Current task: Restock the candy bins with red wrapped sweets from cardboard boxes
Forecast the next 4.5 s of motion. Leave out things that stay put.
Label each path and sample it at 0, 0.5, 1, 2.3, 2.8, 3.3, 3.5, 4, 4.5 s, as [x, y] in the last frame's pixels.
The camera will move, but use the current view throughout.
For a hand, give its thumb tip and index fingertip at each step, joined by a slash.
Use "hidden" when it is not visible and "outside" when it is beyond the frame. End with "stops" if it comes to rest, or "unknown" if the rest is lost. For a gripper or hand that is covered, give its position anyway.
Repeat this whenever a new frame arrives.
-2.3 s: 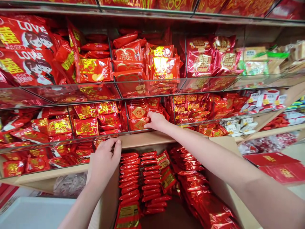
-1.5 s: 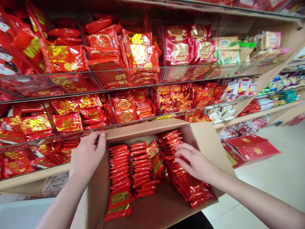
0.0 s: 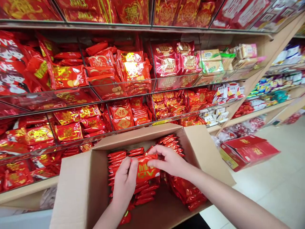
red candy packet with gold lettering: [146, 168] [147, 161] [148, 157] hidden hidden hidden hidden [137, 108] [136, 104]
left hand: [137, 163]/[138, 169] [135, 153]/[138, 158] [129, 150]/[132, 159] [106, 141]/[106, 140] stops
right hand: [149, 162]/[150, 160] [155, 142]/[158, 150] [165, 137]/[160, 146] [135, 104]/[136, 102] [134, 110]/[135, 103] [137, 102]/[136, 100] [136, 104]/[137, 102] [137, 112]/[138, 106] [154, 194]/[150, 191]

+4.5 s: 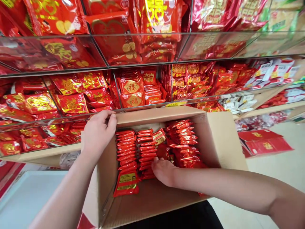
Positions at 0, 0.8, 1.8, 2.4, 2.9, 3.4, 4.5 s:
red candy packet with gold lettering: hidden hidden [156, 149] [167, 85] [153, 83] [146, 81] [149, 77]
left hand: [114, 116]/[114, 115] [140, 157]/[142, 145] [137, 135]/[147, 142] [106, 115]/[105, 111] [107, 117]/[109, 121] stops
right hand: [160, 173]/[156, 170] [160, 166]/[154, 164] [171, 128]/[172, 141] [167, 91]/[172, 89] unknown

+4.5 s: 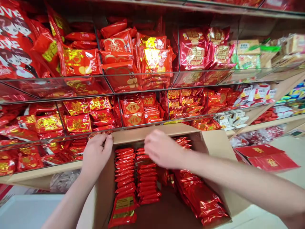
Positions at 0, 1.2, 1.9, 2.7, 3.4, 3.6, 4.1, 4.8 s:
red candy packet with gold lettering: hidden [148, 170] [158, 169] [163, 144] [148, 100] [146, 101] [146, 101] [151, 100]
left hand: [111, 137]/[113, 140] [139, 158]/[140, 155] [142, 159]/[146, 163] [125, 150]/[129, 146] [116, 136]/[116, 135] [118, 136]/[117, 135] stops
right hand: [147, 150]/[147, 153] [149, 168]/[148, 165] [167, 150]/[168, 161] [167, 143]/[168, 135] [153, 100]/[152, 95] [150, 100]/[149, 94] [147, 103]/[148, 94] [149, 193]/[143, 178]

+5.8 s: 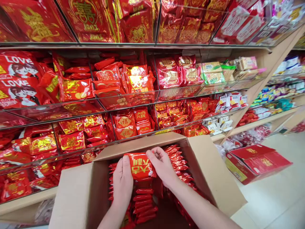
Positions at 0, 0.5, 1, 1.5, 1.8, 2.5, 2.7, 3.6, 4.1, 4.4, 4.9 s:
red candy packet with gold lettering: [141, 166] [145, 170] [145, 170] [141, 170] [147, 120] [139, 116] [138, 116] [137, 116] [137, 116] [137, 116] [141, 115]
left hand: [129, 157]/[135, 159] [133, 164]/[139, 169] [148, 167]/[146, 164] [129, 162]/[128, 163] [102, 152]/[101, 149] [105, 153]/[104, 152] stops
right hand: [148, 152]/[150, 156] [159, 150]/[162, 162] [155, 152]/[156, 156] [147, 170]/[152, 168] [153, 122]/[152, 118] [141, 117]/[143, 109] [140, 118]/[143, 109] [143, 114]/[137, 109] [143, 113]/[141, 112] [143, 116]/[143, 115] [152, 212]/[140, 197]

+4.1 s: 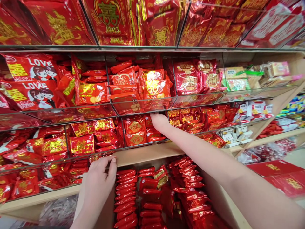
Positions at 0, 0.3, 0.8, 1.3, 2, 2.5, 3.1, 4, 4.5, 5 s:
red candy packet with gold lettering: [148, 122] [149, 122] [154, 122] stops
red candy packet with gold lettering: hidden hidden hidden [149, 187] [152, 193] [158, 191] [162, 190] [162, 192] [161, 197] [166, 147]
left hand: [115, 161]/[115, 160] [115, 161]/[115, 160] [115, 161]/[115, 160] [116, 162]/[115, 161] [143, 180]/[142, 172] [144, 172]/[147, 165] [144, 175]/[148, 167] [144, 173]/[150, 167] [141, 175]/[144, 166] [109, 168]/[114, 163]
right hand: [155, 118]/[152, 117] [155, 122]/[156, 121] outside/[148, 212] [162, 211]/[153, 200] [159, 192]/[155, 188] [169, 165]/[171, 177] [174, 167]/[172, 178] [175, 169]/[176, 181] [178, 173]/[173, 177] [171, 149]/[171, 142]

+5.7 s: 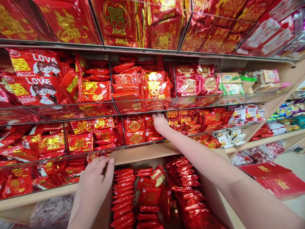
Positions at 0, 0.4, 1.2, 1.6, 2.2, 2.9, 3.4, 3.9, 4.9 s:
red candy packet with gold lettering: [150, 196] [150, 196] [150, 195] [150, 194] [155, 193] [161, 191] [163, 195] [164, 137] [149, 122]
left hand: [114, 162]/[112, 162] [114, 161]/[112, 162] [113, 162]/[112, 162] [114, 162]/[112, 163] [146, 175]/[147, 176] [145, 171]/[146, 181] [142, 175]/[144, 184] [116, 160]/[113, 159] [113, 156]/[112, 160]
right hand: [157, 119]/[153, 115] [153, 119]/[147, 114] [149, 200]/[150, 196] [153, 225]/[147, 208] [157, 182]/[157, 178] [174, 167]/[172, 178] [177, 173]/[181, 187] [170, 140]/[170, 134] [150, 126]/[151, 115]

